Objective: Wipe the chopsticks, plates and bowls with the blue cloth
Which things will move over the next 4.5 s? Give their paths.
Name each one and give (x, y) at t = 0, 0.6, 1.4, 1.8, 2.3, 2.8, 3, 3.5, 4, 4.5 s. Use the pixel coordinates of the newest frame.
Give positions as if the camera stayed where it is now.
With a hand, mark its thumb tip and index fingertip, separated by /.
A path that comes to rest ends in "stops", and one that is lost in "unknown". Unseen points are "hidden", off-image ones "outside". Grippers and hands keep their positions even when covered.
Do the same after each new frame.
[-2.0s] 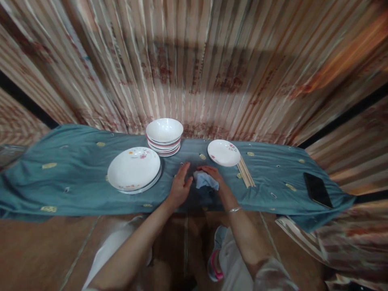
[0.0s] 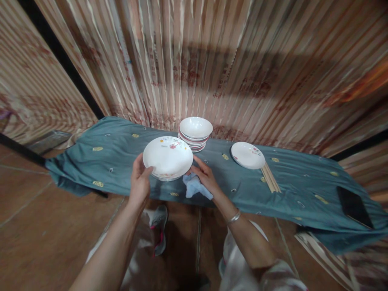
blue cloth: (196, 187) (228, 201) (251, 188) (233, 176) (228, 175) (219, 168) (214, 167) (211, 168) (217, 182) (226, 188)
white plate with yellow and pink flowers: (168, 157) (203, 167) (226, 178) stops
left hand: (155, 167)/(146, 153) (194, 176)/(185, 160) (214, 182)/(210, 168) (215, 176)/(212, 167) (214, 175)/(212, 167) (214, 176)/(212, 167) (214, 176)/(211, 167) (213, 174)/(211, 167) (213, 174)/(211, 167) (214, 177)/(212, 167)
right hand: (192, 166)/(190, 155) (224, 178)/(220, 169) (252, 174)/(248, 170) (239, 176)/(239, 165) (233, 177)/(229, 172) (224, 170)/(222, 161) (219, 171)/(217, 160) (212, 176)/(207, 168) (216, 187)/(210, 184) (231, 192)/(225, 191)

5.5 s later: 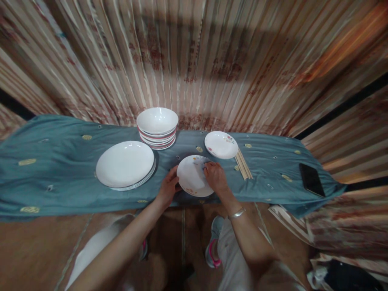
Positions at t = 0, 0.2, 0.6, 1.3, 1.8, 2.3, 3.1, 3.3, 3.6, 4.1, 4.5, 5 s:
blue cloth: (204, 168) (199, 164) (194, 162) (181, 166) (181, 176) (190, 187) (205, 177) (205, 172) (201, 169) (193, 168) (187, 173) (193, 183)
right hand: (206, 167)/(203, 169) (202, 165)/(200, 165) (195, 165)/(193, 160) (185, 173)/(178, 165) (184, 182)/(176, 179) (195, 191)/(187, 191) (208, 180)/(204, 179) (208, 176)/(204, 174) (205, 171)/(200, 169) (197, 171)/(192, 167) (192, 178)/(185, 174) (199, 185)/(189, 183)

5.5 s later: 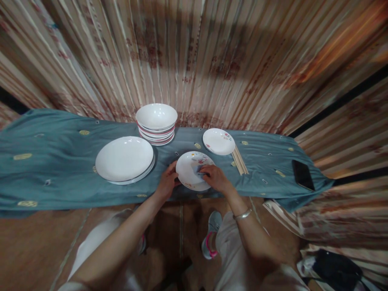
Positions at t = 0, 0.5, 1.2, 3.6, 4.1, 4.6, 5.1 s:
blue cloth: (199, 171) (190, 164) (177, 162) (182, 158) (173, 168) (181, 189) (202, 193)
left hand: (180, 175)/(181, 162) (180, 175)/(181, 161) (181, 177)/(179, 164) (168, 165)/(179, 165) (166, 165)/(178, 166) (179, 169)/(179, 166) (179, 171)/(178, 165)
right hand: (205, 175)/(197, 174) (195, 170)/(188, 167) (182, 166)/(176, 158) (184, 167)/(182, 156) (178, 177)/(173, 170) (186, 192)/(183, 194) (214, 194)/(207, 199)

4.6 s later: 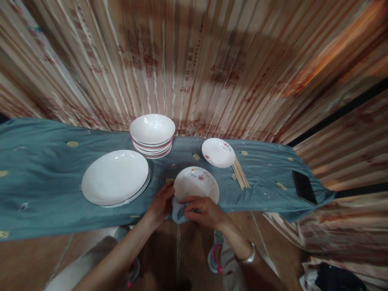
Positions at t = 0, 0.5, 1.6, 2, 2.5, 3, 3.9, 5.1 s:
blue cloth: (179, 211) (202, 213) (212, 175) (208, 170) (191, 171) (178, 176) (195, 203) (200, 179)
right hand: (185, 214)/(182, 217) (216, 214)/(209, 221) (212, 182)/(208, 181) (209, 177)/(203, 177) (192, 183)/(187, 172) (182, 190)/(175, 185) (194, 207)/(194, 212) (202, 186)/(198, 186)

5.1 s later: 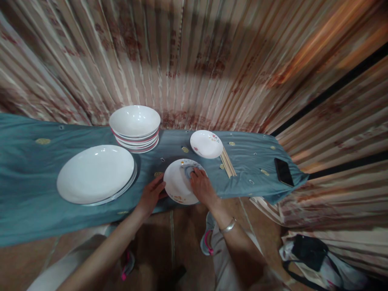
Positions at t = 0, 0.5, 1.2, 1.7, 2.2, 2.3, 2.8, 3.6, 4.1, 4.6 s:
blue cloth: (189, 171) (180, 170) (178, 193) (190, 189) (192, 179) (191, 177) (185, 173) (174, 183) (183, 197) (195, 191)
right hand: (191, 179)/(187, 179) (185, 178)/(179, 175) (184, 195)/(180, 199) (195, 189)/(191, 193) (197, 182)/(191, 181) (196, 181)/(189, 179) (192, 180)/(184, 177) (183, 189)/(175, 191) (189, 200)/(185, 207) (200, 192)/(196, 197)

